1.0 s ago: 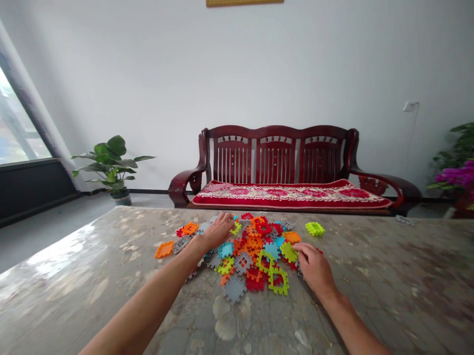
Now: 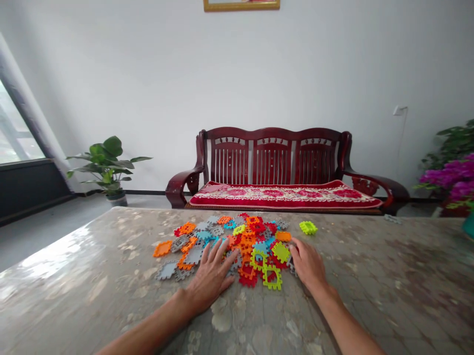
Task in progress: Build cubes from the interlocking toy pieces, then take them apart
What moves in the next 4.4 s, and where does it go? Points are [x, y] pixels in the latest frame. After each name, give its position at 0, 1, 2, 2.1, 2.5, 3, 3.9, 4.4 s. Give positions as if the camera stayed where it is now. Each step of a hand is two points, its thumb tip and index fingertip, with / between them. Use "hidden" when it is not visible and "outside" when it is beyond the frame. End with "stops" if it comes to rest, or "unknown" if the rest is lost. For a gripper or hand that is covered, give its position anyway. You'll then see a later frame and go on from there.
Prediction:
pile of colorful interlocking toy pieces: [234, 249] [242, 249] [240, 254] [241, 254] [243, 256] [244, 262] [248, 259] [249, 261]
left hand: [230, 278]/[240, 254] [199, 240]/[200, 237] [208, 218]/[211, 217] [210, 216]/[212, 212] [226, 218]/[229, 217] [223, 219]/[226, 217] [213, 231]/[215, 228] [210, 233]/[211, 230]
right hand: [293, 246]/[290, 241] [302, 242]/[298, 240] [302, 241]/[298, 238] [302, 241]/[298, 236] [296, 245]/[292, 236] [299, 241]/[293, 239] [303, 240]/[297, 240] [306, 240]/[302, 239]

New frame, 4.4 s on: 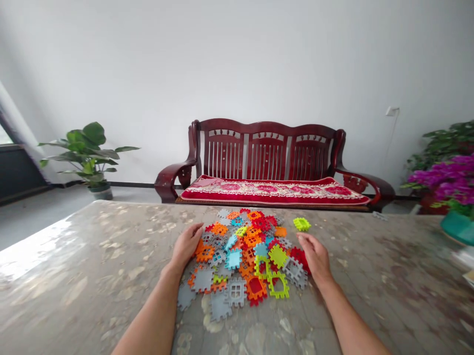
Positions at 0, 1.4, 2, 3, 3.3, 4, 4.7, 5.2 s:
solid lime green square piece: [278, 256] [278, 256] [303, 243] [304, 222] stops
lime green window-grid piece: [241, 231] [241, 231] [241, 231] [241, 231] [241, 231] [241, 231] [233, 232] [272, 221]
right hand: [300, 237]/[296, 236] [317, 248]/[312, 239] [305, 247]/[307, 237] [305, 222]/[317, 216] [302, 222]/[315, 215] [276, 228]/[272, 225] [243, 229]/[240, 234] [282, 222]/[276, 219]

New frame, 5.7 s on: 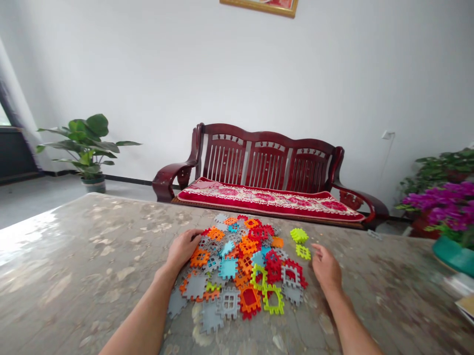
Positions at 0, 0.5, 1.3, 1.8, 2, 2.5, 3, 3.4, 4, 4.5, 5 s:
right hand: [316, 255]/[312, 246] [299, 254]/[306, 243] [304, 256]/[311, 245] [308, 257]/[313, 244] [309, 257]/[314, 243] [311, 258]/[313, 243] [311, 260]/[305, 243] [306, 257]/[301, 249] [308, 260]/[309, 252] [309, 260]/[309, 252] [312, 259]/[318, 251]

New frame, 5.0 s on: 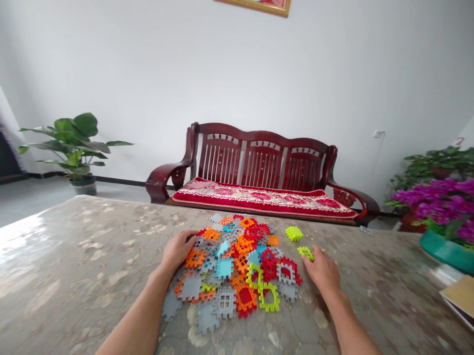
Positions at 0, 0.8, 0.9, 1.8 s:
lime green window-grid piece: [306, 252] [310, 247] [311, 244] [295, 231]
right hand: [306, 256]/[313, 248] [311, 253]/[319, 245] [311, 249]/[320, 242] [298, 232]/[306, 222]

